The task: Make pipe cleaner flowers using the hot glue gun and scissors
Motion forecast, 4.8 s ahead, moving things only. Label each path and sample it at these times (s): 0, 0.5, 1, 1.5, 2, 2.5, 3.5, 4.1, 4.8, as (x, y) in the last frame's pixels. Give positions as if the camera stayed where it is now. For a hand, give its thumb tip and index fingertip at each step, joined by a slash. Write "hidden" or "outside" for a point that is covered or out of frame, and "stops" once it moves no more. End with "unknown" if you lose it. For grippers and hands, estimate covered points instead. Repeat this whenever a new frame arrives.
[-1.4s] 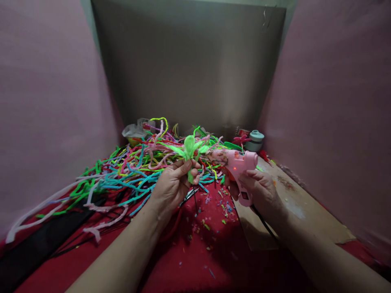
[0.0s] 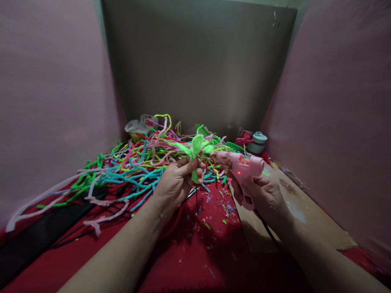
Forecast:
green pipe cleaner flower: (195, 152) (194, 153) (192, 152) (194, 151) (200, 153) (203, 156) (211, 160) (212, 157) (219, 160)
pink hot glue gun: (245, 169) (245, 170) (276, 176) (298, 197) (309, 206) stops
left hand: (199, 160)/(200, 162) (199, 160)/(199, 160) (197, 159)/(195, 159) (196, 159)/(197, 159) (203, 163)/(206, 162) (209, 166)/(209, 163) (208, 175)/(208, 181) (210, 173)/(212, 179) (205, 178)/(218, 180)
right hand: (240, 178)/(235, 190) (241, 179)/(237, 193) (269, 187)/(263, 188) (301, 205)/(295, 195) (242, 187)/(234, 184) (217, 159)/(218, 161) (212, 174)/(210, 179) (208, 168)/(213, 172) (211, 170)/(213, 174)

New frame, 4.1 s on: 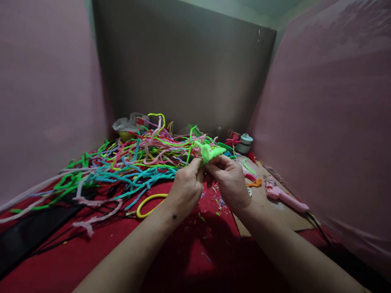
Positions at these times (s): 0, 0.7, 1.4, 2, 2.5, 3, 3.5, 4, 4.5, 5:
green pipe cleaner flower: (208, 154) (214, 156) (217, 156) (216, 162) (199, 147) (194, 144) (193, 145) (196, 145) (195, 150) (190, 151)
white perforated thread spool: (249, 192) (249, 192) (249, 192) (249, 192) (249, 192) (249, 192) (249, 192) (249, 189) (241, 174) (216, 174)
left hand: (206, 169)/(208, 174) (202, 173)/(213, 175) (211, 168)/(215, 175) (213, 169)/(207, 189) (201, 154)/(199, 166) (199, 154)/(194, 164) (197, 154)/(193, 162) (198, 155)/(192, 163) (198, 158)/(198, 163) (192, 161)/(197, 164)
right hand: (204, 164)/(208, 168) (208, 165)/(210, 169) (216, 164)/(218, 169) (218, 168)/(220, 174) (217, 175)/(220, 166) (236, 151)/(233, 158) (252, 172)/(250, 181) (256, 193)/(246, 183) (254, 178)/(245, 164) (225, 183)/(223, 172)

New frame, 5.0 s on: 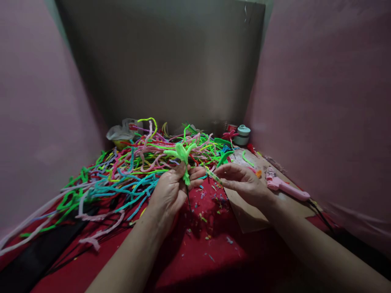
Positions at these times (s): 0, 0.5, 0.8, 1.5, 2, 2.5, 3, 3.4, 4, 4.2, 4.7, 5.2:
green pipe cleaner flower: (183, 155) (184, 155) (188, 156) (192, 155) (191, 156) (201, 160) (201, 160) (203, 161) (207, 165) (208, 162) (210, 160) (205, 160)
white perforated thread spool: (212, 175) (215, 178) (213, 184) (230, 189) (229, 180) hidden hidden hidden (211, 190) (213, 189) (212, 185) (210, 181)
left hand: (187, 165)/(191, 168) (189, 165)/(194, 167) (194, 164)/(197, 168) (198, 165)/(200, 170) (197, 164)/(199, 172) (206, 169)/(204, 173) (208, 172)/(204, 177) (205, 174)/(201, 179) (205, 174)/(201, 184) (207, 173)/(197, 171) (203, 179)/(205, 170) (200, 172)/(202, 171)
right hand: (221, 184)/(217, 174) (224, 185)/(219, 175) (217, 183)/(210, 170) (215, 181)/(215, 187) (214, 169)/(218, 178) (201, 169)/(209, 179) (201, 167)/(204, 177) (202, 173)/(203, 179) (203, 177)/(204, 176) (205, 173)/(205, 173) (205, 172)/(206, 168) (206, 171)/(204, 169)

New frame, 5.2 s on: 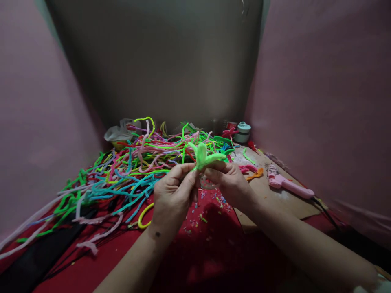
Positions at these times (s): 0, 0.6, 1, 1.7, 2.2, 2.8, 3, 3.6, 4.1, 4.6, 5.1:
green pipe cleaner flower: (203, 159) (206, 160) (210, 167) (211, 163) (207, 162) (208, 164) (209, 165) (209, 164) stops
white perforated thread spool: (209, 181) (213, 180) (216, 189) (217, 187) (214, 186) (214, 190) (216, 190) hidden hidden (216, 188) hidden
left hand: (198, 172)/(200, 170) (201, 170)/(200, 173) (205, 177)/(203, 184) (205, 173)/(205, 176) (205, 174)/(202, 183) (200, 175)/(200, 185) (200, 176)/(200, 184) (207, 173)/(200, 188) (210, 175)/(207, 190) (207, 171)/(202, 186) (209, 176)/(203, 189)
right hand: (205, 171)/(203, 169) (204, 170)/(202, 167) (206, 179)/(206, 176) (208, 174)/(208, 169) (207, 173)/(204, 171) (211, 176)/(206, 175) (208, 183)/(208, 183) (208, 175)/(204, 174) (211, 177)/(217, 181) (207, 176)/(209, 177) (210, 174)/(208, 174)

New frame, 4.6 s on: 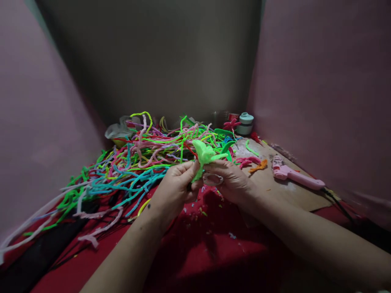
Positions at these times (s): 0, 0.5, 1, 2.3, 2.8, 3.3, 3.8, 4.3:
left hand: (203, 162)/(198, 178) (206, 167)/(199, 181) (204, 165)/(202, 174) (201, 168)/(200, 175) (203, 165)/(200, 176) (205, 164)/(205, 178) (199, 162)/(190, 148) (196, 167)/(198, 152)
right hand: (203, 167)/(206, 168) (205, 164)/(204, 164) (205, 164)/(200, 161) (204, 165)/(202, 168) (204, 166)/(199, 163) (202, 168)/(200, 168) (203, 169)/(201, 163) (200, 173)/(200, 179)

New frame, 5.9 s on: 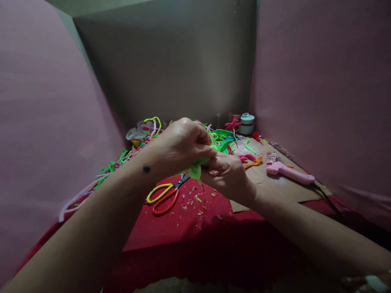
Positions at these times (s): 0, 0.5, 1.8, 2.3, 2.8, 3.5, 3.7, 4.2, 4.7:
green pipe cleaner flower: (197, 167) (199, 153) (188, 162) (189, 168) (197, 145) (198, 145) (200, 146) (195, 145) (200, 144)
left hand: (209, 140)/(206, 138) (197, 165)/(197, 175) (182, 142)/(178, 155) (185, 151)/(181, 158) (202, 162)/(198, 157) (192, 156)/(193, 165) (192, 157)/(194, 164) (195, 155)/(191, 164) (197, 157)/(195, 166)
right hand: (200, 169)/(205, 182) (198, 161)/(205, 174) (196, 168)/(202, 178) (194, 174)/(199, 182) (196, 154)/(198, 158) (196, 155)/(197, 152) (195, 156)/(197, 153) (194, 155)/(196, 154) (197, 152)/(197, 150)

